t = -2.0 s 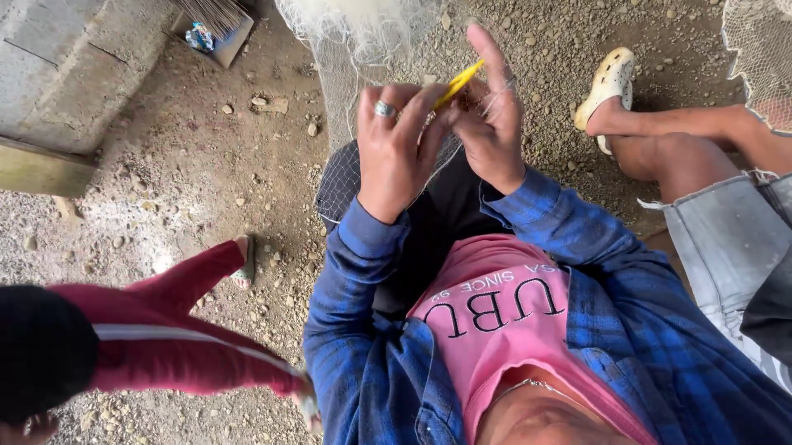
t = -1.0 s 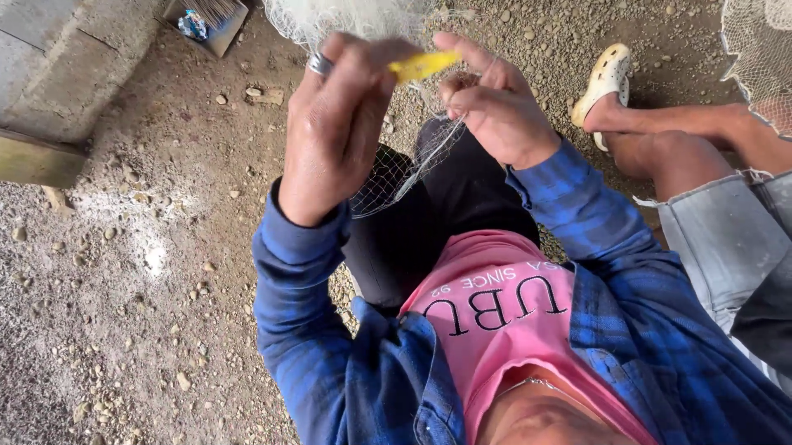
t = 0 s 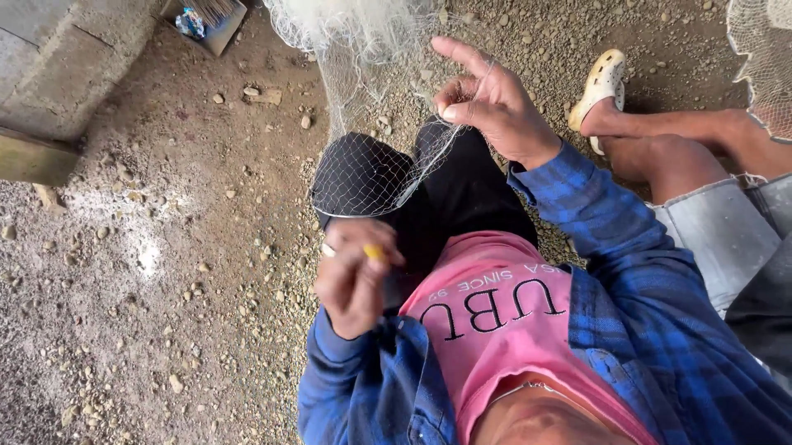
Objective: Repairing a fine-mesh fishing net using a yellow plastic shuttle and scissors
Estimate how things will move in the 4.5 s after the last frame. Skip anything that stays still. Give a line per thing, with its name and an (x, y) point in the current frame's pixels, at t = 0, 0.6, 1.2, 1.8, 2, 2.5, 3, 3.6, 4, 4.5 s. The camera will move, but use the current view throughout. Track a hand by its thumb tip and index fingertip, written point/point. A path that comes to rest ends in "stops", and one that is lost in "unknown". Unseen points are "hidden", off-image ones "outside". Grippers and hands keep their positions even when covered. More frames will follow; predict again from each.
yellow plastic netting shuttle: (370, 253) (444, 231) (443, 227) (359, 125) (380, 118) (372, 105) (375, 98) (420, 113) (501, 246) (500, 267)
white fine-mesh fishing net: (369, 148) (364, 156) (361, 157) (392, 162) (415, 162) (407, 162) (398, 160) (348, 125) (366, 154) (362, 156)
left hand: (373, 262)/(384, 255) (456, 222)/(460, 192) (458, 222)/(464, 191) (361, 119)/(386, 90) (405, 109)/(416, 97) (389, 93)/(410, 87) (389, 93)/(417, 87) (439, 111)/(476, 101) (532, 263)/(528, 271) (521, 294)/(533, 284)
right hand: (445, 113)/(435, 42) (439, 119)/(424, 53) (442, 121)/(442, 41) (457, 107)/(453, 41) (465, 103)/(451, 46) (459, 98)/(446, 37) (454, 95)/(443, 32) (450, 110)/(429, 48) (449, 112)/(436, 48) (449, 117)/(442, 50)

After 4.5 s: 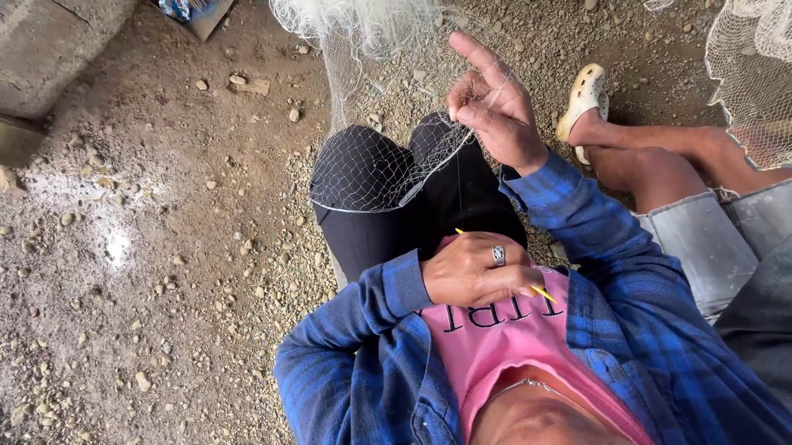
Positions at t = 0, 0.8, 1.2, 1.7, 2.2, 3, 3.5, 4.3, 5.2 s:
yellow plastic netting shuttle: (507, 265) (344, 136) (244, 132) (380, 103) (382, 96) (519, 229) (383, 115) (391, 126) (434, 288)
white fine-mesh fishing net: (368, 146) (385, 145) (361, 147) (414, 148) (416, 145) (367, 139) (417, 147) (424, 144) (370, 143)
left hand: (529, 291)/(540, 282) (333, 146)/(324, 143) (220, 150)/(203, 139) (410, 94)/(429, 83) (410, 85)/(430, 80) (551, 254)/(554, 256) (427, 99)/(423, 97) (414, 115)/(427, 104) (427, 296)/(464, 284)
right hand: (458, 111)/(456, 42) (471, 93)/(469, 35) (482, 83)/(491, 20) (463, 102)/(482, 24) (462, 107)/(474, 28) (462, 96)/(465, 17) (471, 94)/(459, 30) (470, 101)/(451, 34) (464, 102)/(455, 34)

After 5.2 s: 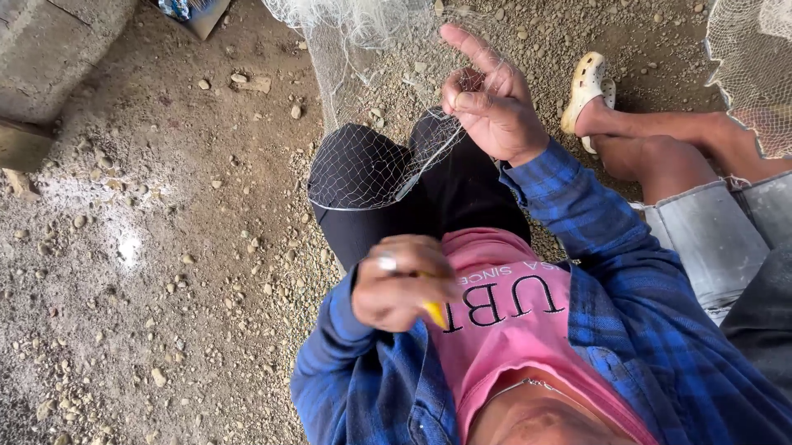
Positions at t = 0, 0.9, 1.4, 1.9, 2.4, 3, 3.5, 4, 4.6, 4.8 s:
yellow plastic netting shuttle: (427, 297) (453, 231) (387, 112) (384, 86) (381, 79) (437, 91) (513, 264) (508, 257) (503, 252) (486, 249)
white fine-mesh fishing net: (365, 146) (364, 149) (418, 154) (409, 156) (402, 158) (352, 140) (366, 149) stops
left hand: (420, 305)/(457, 291) (481, 228)/(483, 192) (387, 106)/(422, 74) (412, 78)/(432, 70) (406, 70)/(431, 63) (473, 136)/(481, 123) (531, 267)/(545, 276) (527, 259)/(546, 249) (519, 255)/(540, 243) (500, 256)/(525, 245)
right hand: (458, 102)/(448, 31) (461, 121)/(467, 47) (471, 91)/(479, 30) (473, 86)/(472, 27) (470, 86)/(469, 23) (467, 103)/(452, 39) (462, 105)/(461, 39) (456, 116)/(461, 41) (460, 90)/(461, 53) (475, 72)/(477, 61)

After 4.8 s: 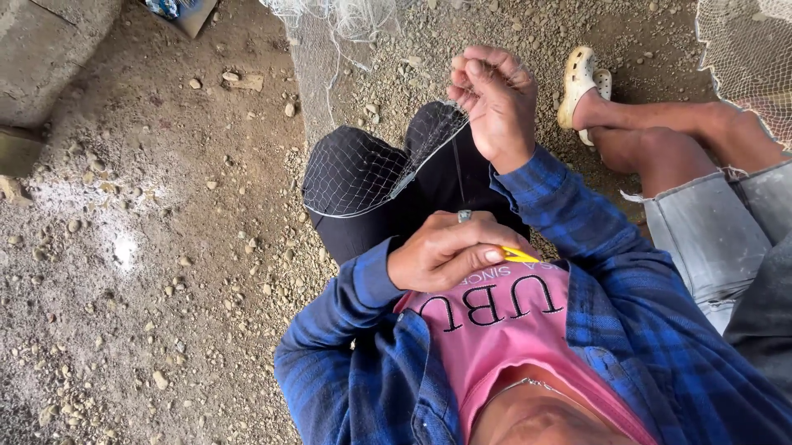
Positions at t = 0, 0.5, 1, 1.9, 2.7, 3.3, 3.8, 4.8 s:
yellow plastic netting shuttle: (483, 248) (378, 111) (402, 59) (613, 221) (648, 220) (412, 87) (464, 136) (427, 92)
white fine-mesh fishing net: (356, 148) (397, 150) (411, 152) (364, 146) (367, 144) (340, 137) (356, 140) (345, 135)
left hand: (498, 256)/(522, 244) (382, 108)/(393, 85) (426, 45)/(441, 43) (632, 223)/(655, 232) (655, 216)/(693, 230) (434, 71)/(440, 64) (495, 135)/(505, 124) (453, 91)/(457, 75)
right hand: (469, 66)/(471, 54) (495, 59)/(496, 52) (498, 60)/(500, 52) (500, 58)/(498, 48) (508, 58)/(509, 46) stops

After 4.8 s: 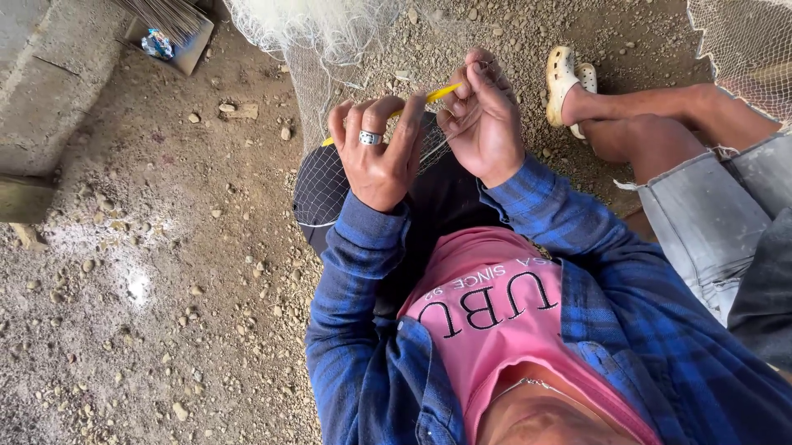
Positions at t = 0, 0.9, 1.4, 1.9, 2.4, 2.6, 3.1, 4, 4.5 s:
yellow plastic netting shuttle: (394, 112) (520, 214) (512, 254) (533, 248) (546, 234) (551, 229) (555, 232) (556, 231) (362, 170)
white fine-mesh fishing net: (324, 158) (343, 164) (333, 169) (329, 170) (333, 167) (334, 164) (335, 166) (331, 164) (315, 162)
left hand: (418, 109)/(418, 94) (549, 233)/(548, 230) (537, 255)/(547, 263) (554, 252)/(570, 261) (566, 240)/(589, 249) (569, 236)/(595, 244) (575, 235)/(604, 246) (609, 242)/(625, 240) (373, 169)/(367, 154)
right hand: (470, 69)/(471, 62) (459, 81)/(460, 72) (449, 83)/(450, 79) (442, 99)/(445, 78) (445, 88)/(426, 60) (441, 88)/(426, 77) (449, 87)/(442, 81) (445, 89)/(446, 91) (440, 97)/(434, 101)

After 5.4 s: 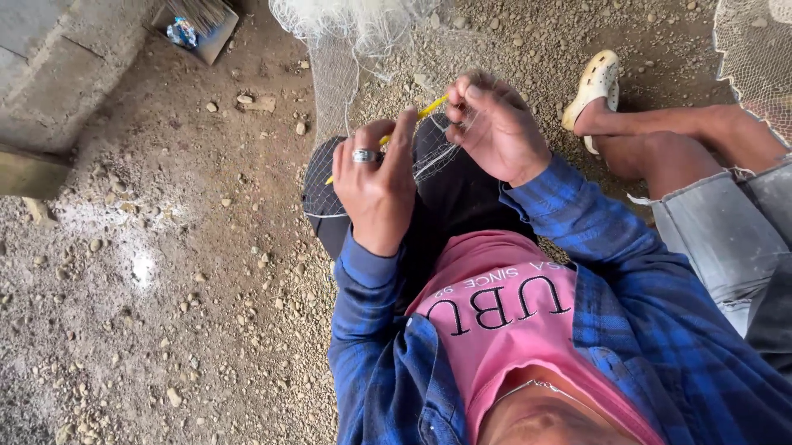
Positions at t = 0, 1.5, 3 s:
yellow plastic netting shuttle: (389, 138) (548, 244) (422, 104)
white fine-mesh fishing net: (337, 142) (352, 152) (343, 136)
left hand: (400, 126)/(408, 110) (553, 238)/(579, 235) (425, 111)/(445, 90)

